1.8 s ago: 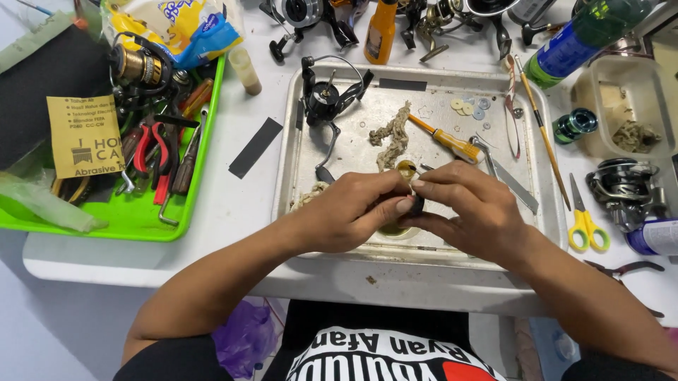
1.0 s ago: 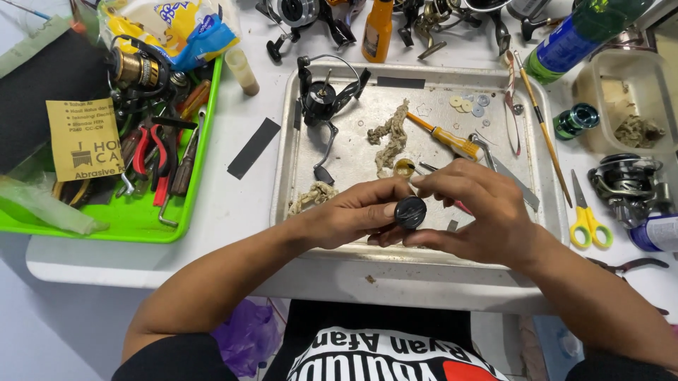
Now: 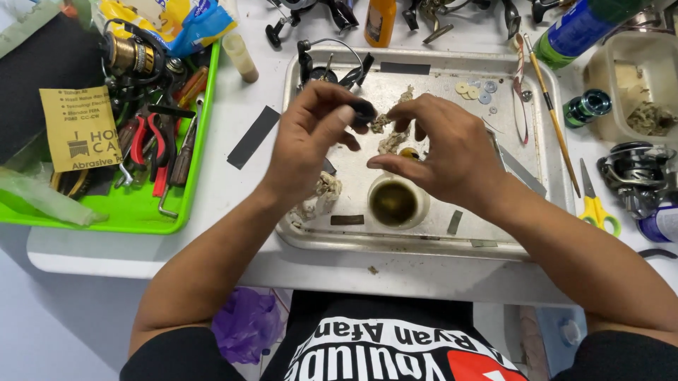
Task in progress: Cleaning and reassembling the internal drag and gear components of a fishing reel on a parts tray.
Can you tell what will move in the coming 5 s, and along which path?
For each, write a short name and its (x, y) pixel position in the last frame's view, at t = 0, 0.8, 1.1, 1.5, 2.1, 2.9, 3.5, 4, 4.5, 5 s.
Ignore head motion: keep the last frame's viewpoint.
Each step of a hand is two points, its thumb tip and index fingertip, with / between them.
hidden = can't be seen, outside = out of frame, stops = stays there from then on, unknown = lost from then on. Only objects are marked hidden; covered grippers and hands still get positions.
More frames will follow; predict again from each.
round black reel knob cap: (362, 112) (332, 101) (323, 105) (391, 165) (399, 165) (397, 166) (405, 174) (407, 178) (406, 183) (402, 175)
crumpled stained beige rag: (320, 198) (298, 201) (388, 189) (429, 175) (403, 181) (412, 181) (438, 182) (446, 184) (446, 185) (437, 184)
left hand: (348, 109)/(356, 98) (319, 92)/(316, 92) (310, 91)/(312, 84) (387, 153)/(392, 148) (394, 166)/(405, 151) (399, 177)/(394, 152) (403, 193)/(407, 158) (406, 200)/(413, 167) (413, 201)/(405, 165) (406, 193)/(397, 161)
right hand: (368, 155)/(390, 115) (316, 204)/(314, 196) (395, 194)/(379, 176) (433, 166)/(421, 159) (411, 179)/(406, 176) (415, 177)/(410, 184) (422, 181)/(422, 168) (424, 182)/(432, 172) (422, 172)/(419, 169) (420, 167)/(416, 168)

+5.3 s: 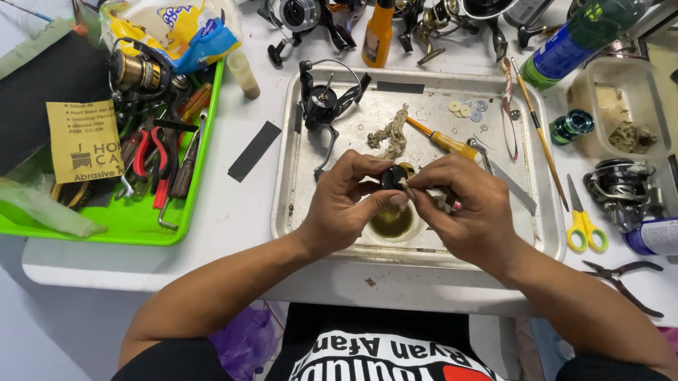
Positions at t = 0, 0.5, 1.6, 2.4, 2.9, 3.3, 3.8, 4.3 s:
round black reel knob cap: (394, 179) (392, 183) (394, 175) (401, 189) (396, 186) (399, 191) stops
crumpled stained beige rag: (435, 198) (436, 198) (397, 232) (430, 185) (408, 195) (412, 206) (430, 195) (411, 210)
left hand: (399, 197)/(386, 166) (399, 201)/(385, 172) (390, 183)/(387, 166) (392, 193)/(407, 178) (391, 188)/(402, 171) (394, 194)/(403, 178) (392, 201)/(401, 180) (393, 200)/(397, 183)
right hand: (409, 186)/(409, 183) (409, 185)/(407, 185) (408, 230)/(394, 230) (428, 179)/(428, 176) (418, 191)/(414, 199) (418, 199)/(412, 207) (432, 187)/(429, 188) (419, 203)/(408, 207)

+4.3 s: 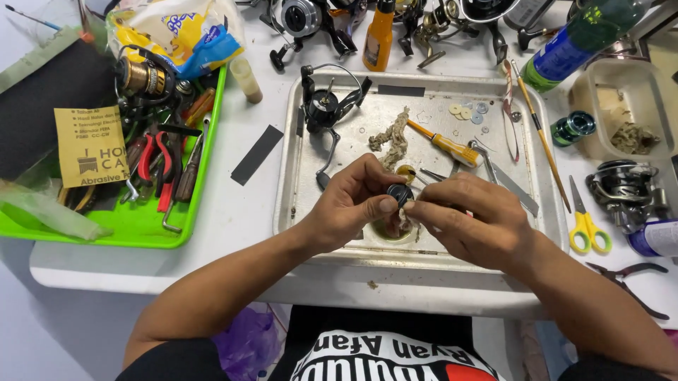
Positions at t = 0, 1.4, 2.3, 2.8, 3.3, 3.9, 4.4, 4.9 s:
crumpled stained beige rag: (410, 213) (436, 197) (433, 196) (411, 202) (445, 196) (457, 185) (444, 200) (444, 182)
left hand: (393, 202)/(397, 185) (408, 213)/(413, 178) (408, 215)/(405, 188) (404, 212)/(406, 192) (403, 212)/(405, 190) (393, 199)/(401, 175) (400, 202)/(408, 179) (397, 192)/(402, 168)
right hand: (418, 206)/(407, 209) (420, 199)/(416, 189) (422, 189)/(416, 193) (418, 201)/(414, 206) (430, 189)/(427, 192) (440, 178)/(437, 177) (415, 192)/(419, 188) (424, 173)/(424, 170)

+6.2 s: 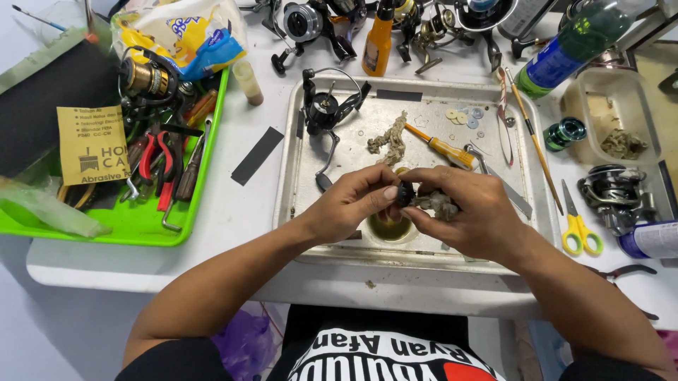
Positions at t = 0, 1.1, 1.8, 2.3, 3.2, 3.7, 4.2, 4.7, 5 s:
round black reel knob cap: (404, 195) (401, 202) (395, 206) (394, 195) (399, 196) (398, 197) (397, 199) (395, 184) (395, 184)
crumpled stained beige rag: (435, 204) (440, 205) (444, 214) (447, 209) (449, 209) (434, 207) (436, 213) (455, 191) (448, 193)
left hand: (395, 192)/(405, 200) (393, 198)/(403, 206) (403, 220)/(383, 211) (403, 217)/(391, 179) (409, 214)/(414, 172) (404, 215)/(398, 184) (406, 212)/(399, 184) (400, 201)/(396, 170) (391, 197)/(392, 165)
right hand: (402, 205)/(399, 172) (413, 205)/(414, 194) (412, 206)/(413, 204) (414, 203)/(412, 199) (417, 197)/(414, 194) (411, 195)/(407, 195) (410, 198)/(408, 200) (425, 177)/(424, 175) (425, 184)/(423, 179)

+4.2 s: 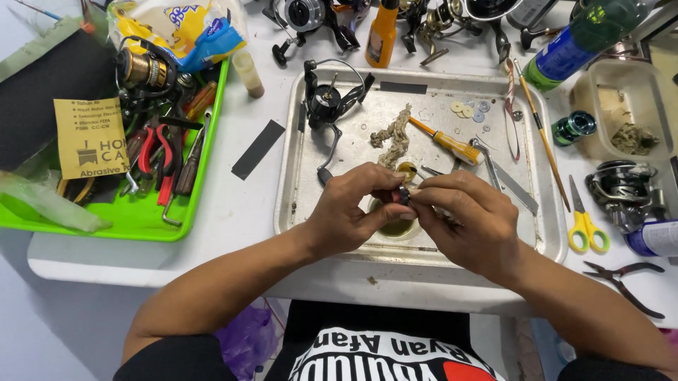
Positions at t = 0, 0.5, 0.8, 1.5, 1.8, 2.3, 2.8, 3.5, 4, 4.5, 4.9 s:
round black reel knob cap: (400, 196) (399, 180) (399, 180) (404, 191) (401, 191) (388, 159) (370, 159) (378, 160) (379, 159) (381, 159) (384, 162)
crumpled stained beige rag: (441, 211) (462, 189) (453, 191) (456, 200) (458, 183) (515, 152) (556, 105) (547, 106) (538, 120) (534, 125) (515, 121)
left hand: (410, 209)/(403, 180) (404, 197)/(400, 165) (395, 193)/(396, 160) (404, 210)/(400, 180) (396, 208)/(390, 175) (388, 181)/(381, 131) (375, 181)/(338, 101) (381, 183)/(335, 89) (382, 177)/(336, 85) (385, 180)/(337, 87) (387, 184)/(343, 89)
right hand: (414, 195)/(413, 198) (430, 173)/(429, 172) (430, 181)/(429, 176) (423, 188)/(420, 186) (433, 183)/(433, 180) (481, 141)/(487, 136) (536, 87)/(554, 60) (529, 89)/(544, 59) (512, 102)/(531, 76) (504, 104)/(511, 101) (495, 116)/(500, 111)

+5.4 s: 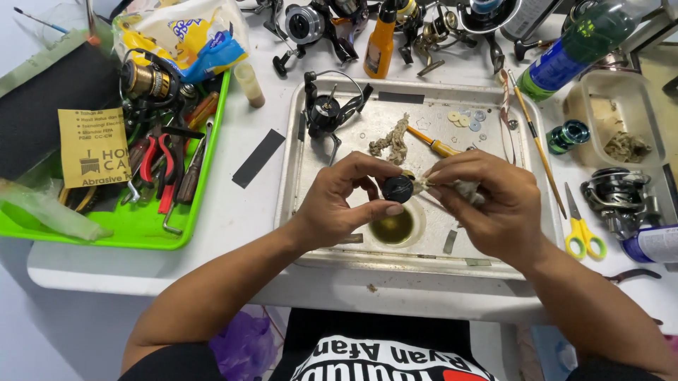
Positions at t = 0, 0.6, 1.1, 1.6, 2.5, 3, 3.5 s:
round black reel knob cap: (397, 189) (381, 167) (384, 172) (384, 171) (393, 179) (404, 199) (403, 198)
crumpled stained beige rag: (456, 189) (482, 142) (481, 139) (485, 136) (469, 159) (436, 197) (434, 199)
left hand: (397, 210)/(396, 172) (387, 181)/(363, 111) (388, 186)/(364, 108) (387, 183)/(358, 103) (394, 196)/(394, 167) (406, 217)/(406, 186) (404, 216)/(404, 186)
right hand: (430, 190)/(435, 180) (463, 136)/(470, 105) (467, 134)/(471, 99) (477, 134)/(479, 97) (466, 160)/(452, 146) (416, 206)/(412, 194) (412, 208)/(408, 194)

